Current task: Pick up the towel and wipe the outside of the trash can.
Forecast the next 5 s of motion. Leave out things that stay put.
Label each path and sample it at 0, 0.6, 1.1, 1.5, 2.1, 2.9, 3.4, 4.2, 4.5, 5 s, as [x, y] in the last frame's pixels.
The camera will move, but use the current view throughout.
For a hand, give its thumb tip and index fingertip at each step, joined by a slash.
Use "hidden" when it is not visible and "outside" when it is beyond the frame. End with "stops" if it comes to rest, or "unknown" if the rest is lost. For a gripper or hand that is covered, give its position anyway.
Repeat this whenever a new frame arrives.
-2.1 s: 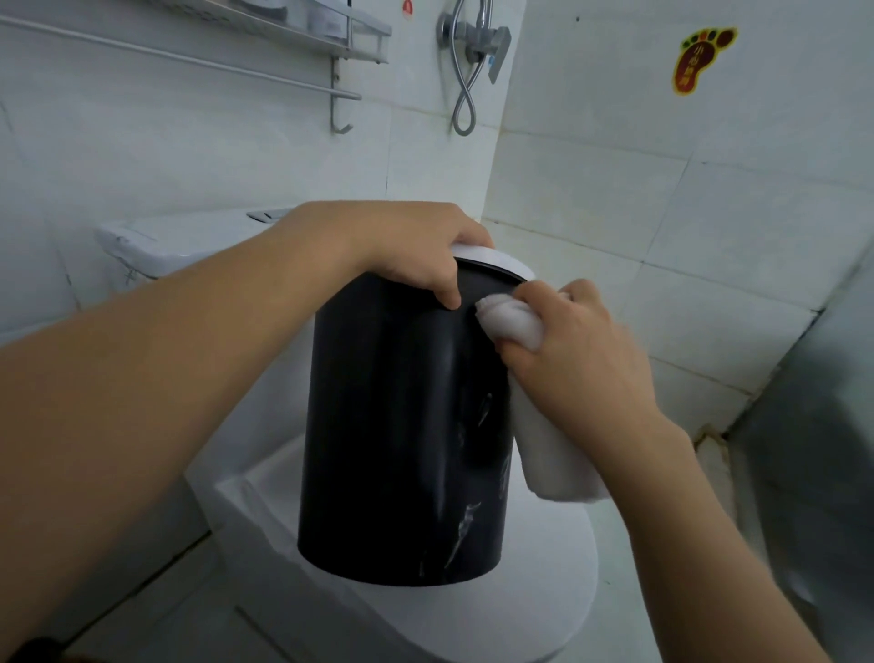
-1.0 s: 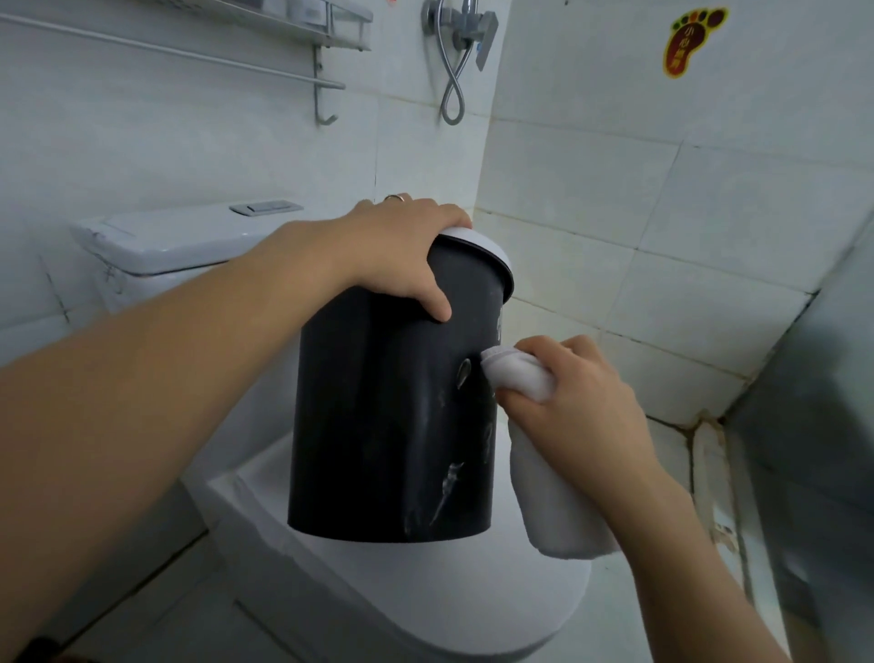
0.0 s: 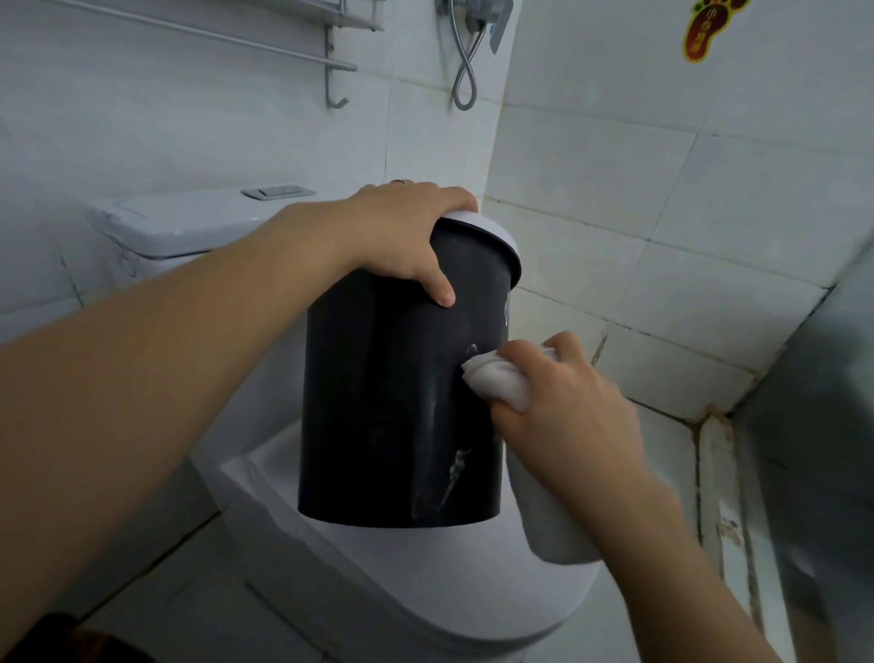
white towel: [529, 468] [549, 443] [520, 486] [518, 499] [515, 483] [510, 524] [508, 515] [511, 615] [495, 603] [492, 617]
left hand: [453, 300]/[473, 209] [460, 303]/[481, 212] [452, 299]/[470, 209] [451, 298]/[467, 208] [457, 298]/[465, 204] [464, 323]/[459, 209] [472, 326]/[470, 213] [468, 325]/[463, 215] stops
right hand: [503, 388]/[500, 359] [521, 364]/[519, 337] [482, 407]/[477, 367] [478, 419]/[471, 383] [481, 409]/[480, 374] [463, 447]/[477, 411] [476, 444]/[480, 406] [472, 541]/[470, 494] [464, 525]/[463, 483] [465, 540]/[460, 489]

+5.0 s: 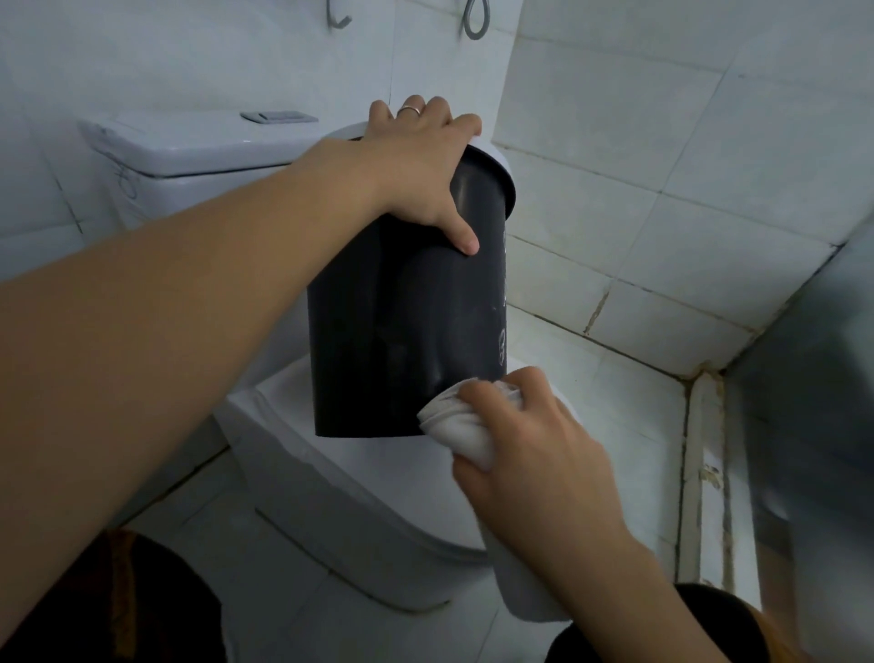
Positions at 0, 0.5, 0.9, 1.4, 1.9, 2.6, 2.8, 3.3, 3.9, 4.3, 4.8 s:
white towel: [492, 519] [464, 462] [455, 458] [510, 503] [511, 490] [537, 465] [531, 466] [520, 471] [520, 477] [520, 471] [521, 457]
left hand: [473, 253]/[468, 139] [484, 255]/[477, 144] [483, 254]/[471, 147] [481, 253]/[473, 139] [476, 252]/[473, 135] [457, 213]/[448, 127] [478, 230]/[471, 131] [467, 228]/[458, 132] [472, 230]/[463, 132] [478, 234]/[469, 135] [481, 237]/[476, 137]
right hand: [468, 454]/[465, 409] [453, 478]/[452, 425] [447, 476]/[449, 424] [484, 435]/[486, 398] [476, 419]/[477, 379] [511, 393]/[513, 356] [506, 398]/[505, 359] [497, 408]/[496, 374] [500, 412]/[500, 375] [497, 401]/[502, 363] [499, 384]/[508, 349]

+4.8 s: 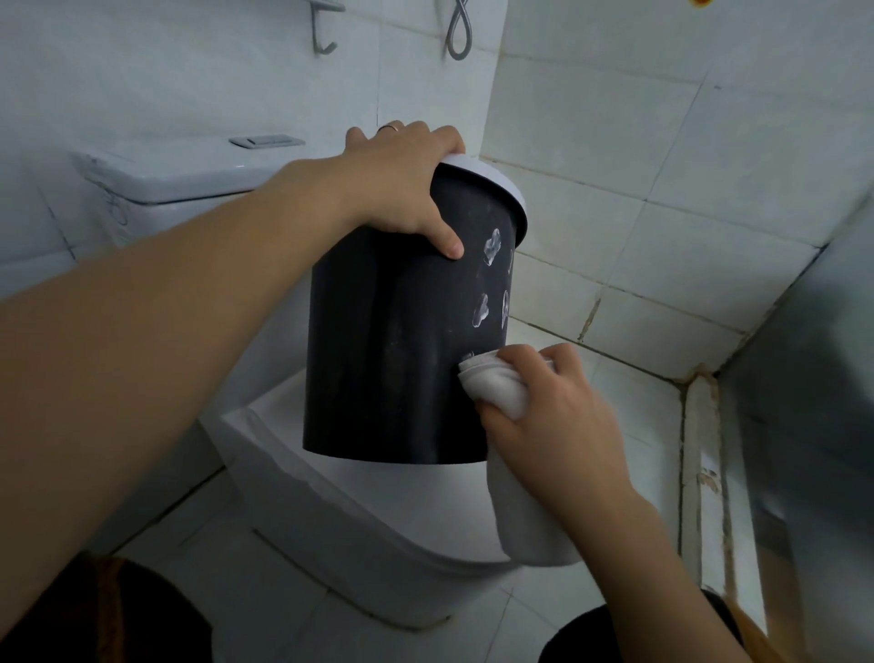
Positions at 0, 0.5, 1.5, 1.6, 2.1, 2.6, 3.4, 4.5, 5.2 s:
black trash can with white rim: [410, 310] [409, 311] [407, 311] [406, 311] [405, 311] [406, 312] [400, 312] [382, 324] [385, 326]
white towel: [508, 468] [511, 458] [490, 469] [482, 464] [478, 451] [477, 453] [487, 479] [474, 449] [490, 430]
left hand: [464, 253]/[456, 157] [464, 253]/[456, 157] [463, 255]/[456, 157] [462, 254]/[455, 155] [463, 255]/[456, 157] [463, 255]/[456, 156] [449, 253]/[437, 159] [453, 220]/[431, 177] [457, 221]/[438, 173]
right hand: [485, 395]/[493, 361] [487, 389]/[492, 346] [461, 401]/[460, 365] [455, 394]/[455, 355] [449, 377]/[453, 342] [449, 383]/[453, 347] [460, 409]/[467, 361] [447, 379]/[448, 337] [470, 362]/[472, 325]

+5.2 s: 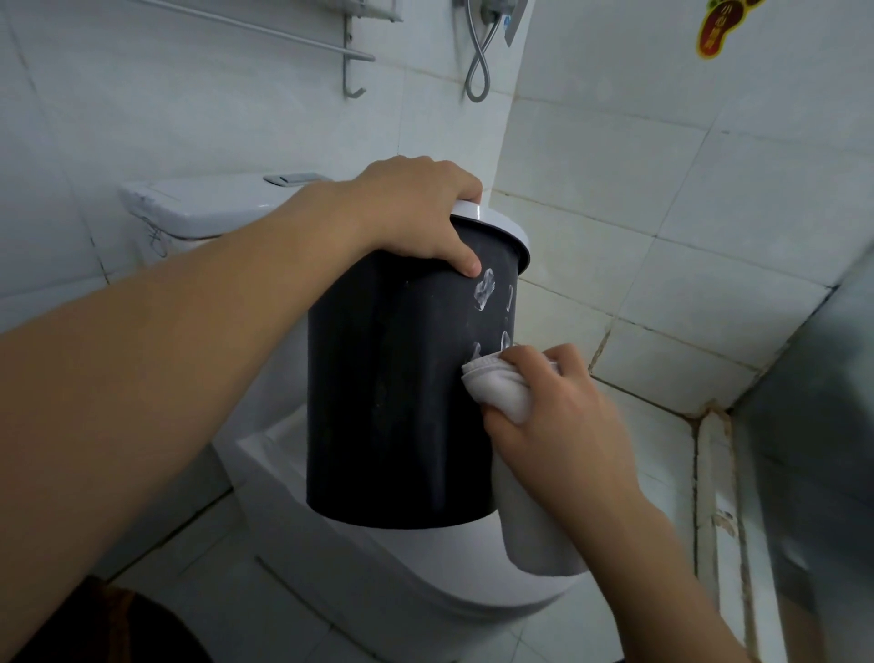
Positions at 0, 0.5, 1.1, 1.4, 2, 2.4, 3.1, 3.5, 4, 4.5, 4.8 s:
black trash can with white rim: [408, 362] [411, 365] [410, 365] [407, 367] [409, 371] [407, 371] [398, 379] [400, 383] stops
white towel: [512, 472] [515, 452] [505, 447] [497, 492] [508, 456] [511, 480] [498, 470] [511, 425] [507, 415] [511, 419] [507, 431]
left hand: [482, 264]/[465, 219] [489, 270]/[474, 221] [490, 270]/[477, 218] [486, 270]/[473, 218] [491, 274]/[477, 221] [484, 257]/[476, 229] [458, 263]/[466, 250] [465, 264]/[475, 251] stops
right hand: [493, 402]/[495, 365] [492, 376]/[496, 341] [481, 374]/[483, 337] [470, 422]/[468, 383] [488, 381]/[492, 347] [487, 406]/[487, 366] [471, 396]/[471, 358] [489, 351]/[491, 313] [490, 342]/[493, 304] [490, 343]/[490, 304] [487, 356]/[483, 316]

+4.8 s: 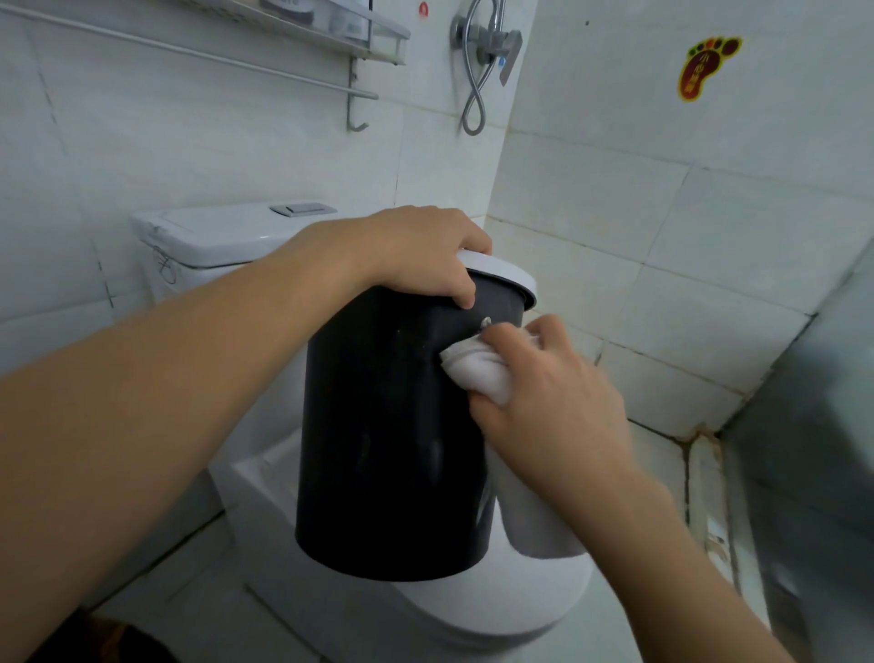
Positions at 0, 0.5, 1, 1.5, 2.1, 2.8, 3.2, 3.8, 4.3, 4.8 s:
black trash can with white rim: [403, 413] [402, 413] [400, 412] [401, 414] [400, 413] [404, 415] [409, 414] [404, 393] [428, 393] [425, 398]
white towel: [505, 458] [504, 443] [529, 437] [516, 450] [517, 455] [512, 406] [497, 478] [507, 512] [538, 477] [532, 452]
left hand: [472, 298]/[479, 281] [467, 299]/[475, 283] [455, 281]/[484, 267] [460, 282]/[497, 267] [458, 280]/[494, 266] [471, 285]/[514, 281] [470, 283]/[518, 270] [448, 272]/[484, 257] [467, 278]/[475, 260] [485, 288]/[468, 276]
right hand: [486, 386]/[482, 347] [483, 379]/[480, 336] [507, 368]/[508, 330] [486, 378]/[480, 334] [485, 377]/[485, 341] [493, 331]/[497, 298] [482, 408]/[480, 375] [482, 435]/[481, 390] [518, 406]/[523, 367] [514, 374]/[519, 344]

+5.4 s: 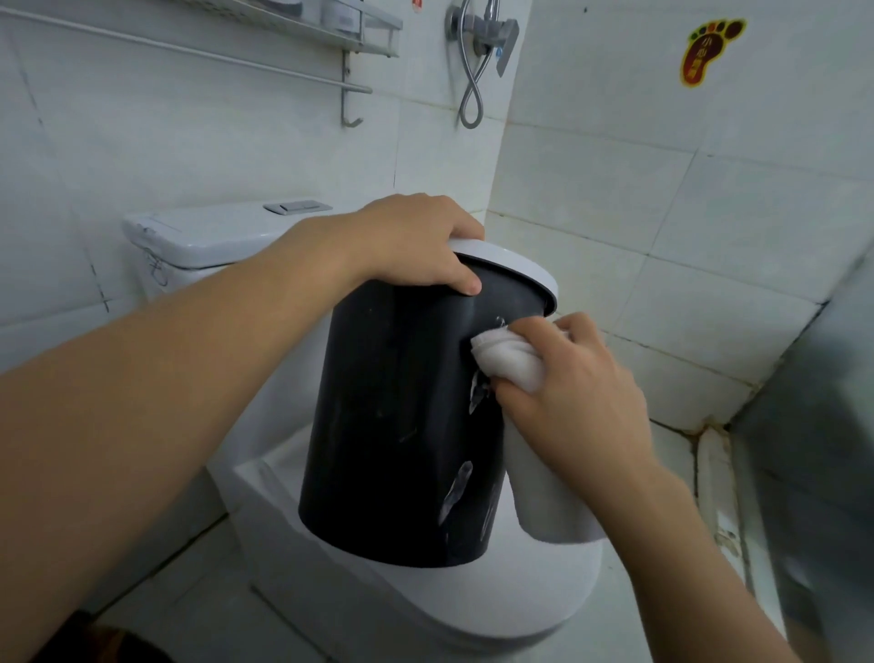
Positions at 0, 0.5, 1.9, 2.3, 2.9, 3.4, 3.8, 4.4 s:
black trash can with white rim: [418, 401] [415, 400] [415, 401] [414, 396] [416, 392] [422, 383] stops
white towel: [526, 442] [524, 453] [549, 411] [532, 427] [537, 437] [533, 438] [521, 480] [516, 475]
left hand: [479, 284]/[462, 272] [474, 284]/[459, 271] [473, 286]/[454, 272] [468, 281]/[450, 271] [472, 276]/[477, 254] [484, 300]/[494, 235] [474, 294]/[482, 236] [481, 299]/[492, 236]
right hand: [504, 369]/[505, 335] [499, 376]/[498, 341] [537, 333]/[542, 315] [521, 355]/[524, 329] [523, 360]/[527, 337] [509, 370]/[514, 342] [490, 413]/[487, 376] [487, 407]/[484, 370]

